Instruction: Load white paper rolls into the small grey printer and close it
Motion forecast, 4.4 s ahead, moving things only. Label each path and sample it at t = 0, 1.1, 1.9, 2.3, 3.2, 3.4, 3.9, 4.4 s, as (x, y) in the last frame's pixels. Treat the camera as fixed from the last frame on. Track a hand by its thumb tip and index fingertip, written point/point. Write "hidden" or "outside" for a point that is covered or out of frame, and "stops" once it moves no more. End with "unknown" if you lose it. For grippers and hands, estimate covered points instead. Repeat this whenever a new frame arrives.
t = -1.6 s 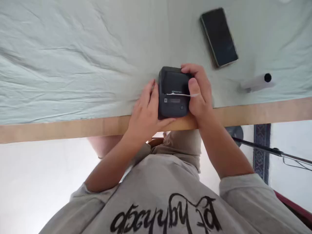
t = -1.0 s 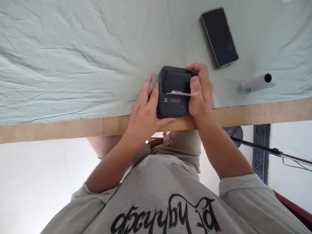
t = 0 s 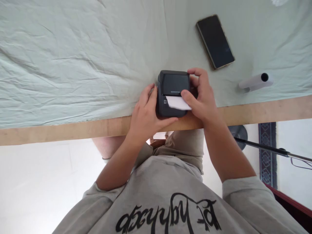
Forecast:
white paper roll with narrow core: hidden (170, 80) (189, 71) (211, 85) (211, 83) stops
white paper roll with wide black core: (255, 82) (255, 82) (255, 82) (255, 82) (255, 82) (255, 82) (259, 87) (255, 95)
right hand: (179, 93)/(184, 74) (176, 88)/(173, 85) (187, 81)/(189, 64) (199, 94)/(216, 82) (206, 93)/(221, 69) (247, 91)/(264, 73) (245, 92)/(259, 76) (251, 101)/(251, 93)

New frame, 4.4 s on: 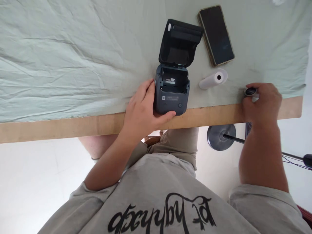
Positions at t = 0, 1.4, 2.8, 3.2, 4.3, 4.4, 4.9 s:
white paper roll with wide black core: (253, 95) (205, 94) (174, 89) (174, 91) hidden hidden hidden
left hand: (171, 112)/(159, 82) (172, 112)/(161, 81) (167, 102)/(159, 83) (168, 107)/(158, 84) (169, 108)/(165, 81) stops
right hand: (246, 101)/(246, 93) (194, 94)/(206, 98) (179, 105)/(180, 101) (187, 73)/(204, 38) (175, 86)/(172, 79) (176, 86)/(172, 79) (184, 86)/(183, 67)

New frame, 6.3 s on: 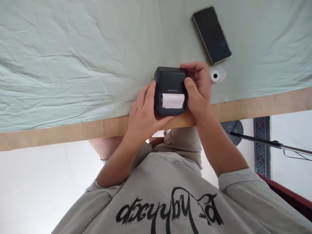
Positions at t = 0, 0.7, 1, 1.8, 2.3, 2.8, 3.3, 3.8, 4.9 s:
white paper roll with narrow core: (214, 76) (214, 76) (214, 76) (214, 76) (214, 76) (214, 76) (214, 76) (214, 76) (210, 80)
white paper roll with wide black core: hidden hidden hidden hidden (173, 89) (172, 87) (222, 49) (255, 84) (237, 81)
left hand: (177, 117)/(158, 82) (173, 116)/(158, 84) (171, 116)/(157, 84) (177, 116)/(158, 82) (173, 107)/(159, 86) (172, 106)/(158, 86) (161, 106)/(158, 86) stops
right hand: (188, 80)/(184, 67) (185, 82)/(185, 69) (188, 77)/(184, 70) (181, 80)/(185, 67) (184, 70)/(190, 66) (171, 86)/(172, 80) (218, 58)/(219, 43) (246, 84)/(252, 80) (202, 84)/(210, 75)

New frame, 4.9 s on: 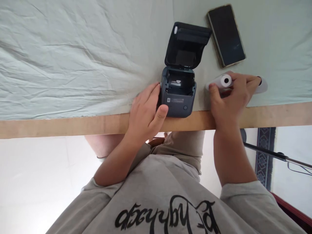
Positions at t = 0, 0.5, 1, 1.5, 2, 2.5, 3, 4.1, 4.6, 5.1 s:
white paper roll with narrow core: (220, 83) (214, 84) (214, 89) (211, 92) (210, 98) (208, 96) (211, 95) (174, 123) (162, 137) (167, 138)
left hand: (167, 109)/(164, 86) (167, 107)/(167, 85) (167, 108)/(165, 86) (167, 108)/(166, 85) (167, 106)/(166, 86) (167, 107)/(166, 86) (167, 107)/(164, 86) (193, 137)/(187, 107) (187, 148)/(178, 123) (181, 136)/(179, 129)
right hand: (210, 87)/(220, 78) (209, 93)/(222, 72) (208, 97)/(217, 76) (203, 96)/(216, 79) (198, 96)/(205, 93) (204, 105)/(208, 87) (198, 96)/(212, 85) (180, 136)/(195, 137) (181, 133)/(187, 140) (179, 142)/(187, 149)

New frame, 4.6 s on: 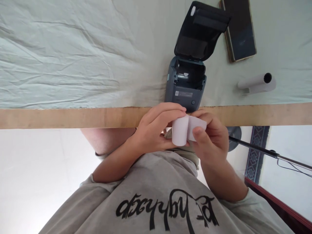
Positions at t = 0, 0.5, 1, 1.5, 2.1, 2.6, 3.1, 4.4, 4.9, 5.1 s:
white paper roll with narrow core: (181, 130) (182, 131) (184, 131) (228, 89) (190, 70) (187, 83) (188, 87) hidden hidden hidden
left hand: (194, 143)/(188, 118) (188, 131)/(187, 124) (184, 127)/(190, 127) (192, 123)/(187, 89) (183, 109)/(181, 86) (185, 101)/(172, 77) (181, 100)/(171, 78) (185, 99)/(180, 79) (181, 98)/(181, 78) (182, 98)/(182, 80)
right hand: (191, 127)/(195, 136) (188, 137)/(195, 145) (170, 137)/(187, 134) (216, 100)/(236, 84) (189, 76)/(187, 72) (186, 103)/(182, 105) (217, 62)/(233, 34) (191, 81)/(191, 65) (189, 84)/(180, 70) (198, 85)/(193, 66)

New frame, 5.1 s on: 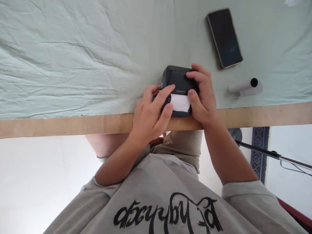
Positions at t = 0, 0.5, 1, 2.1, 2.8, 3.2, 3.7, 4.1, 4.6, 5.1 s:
left hand: (172, 105)/(173, 88) (177, 109)/(170, 86) (181, 115)/(162, 85) (179, 116)/(162, 85) (179, 117)/(163, 84) (181, 116)/(162, 84) (177, 120)/(164, 83) (180, 117)/(164, 84) (176, 116)/(164, 84) (175, 121)/(163, 87)
right hand: (188, 92)/(182, 75) (189, 91)/(184, 75) (189, 91)/(183, 76) (189, 91)/(184, 76) (197, 88)/(184, 77) (192, 92)/(186, 78) (191, 92)/(184, 79) (190, 91)/(184, 78) (190, 96)/(191, 70) (186, 91)/(188, 75)

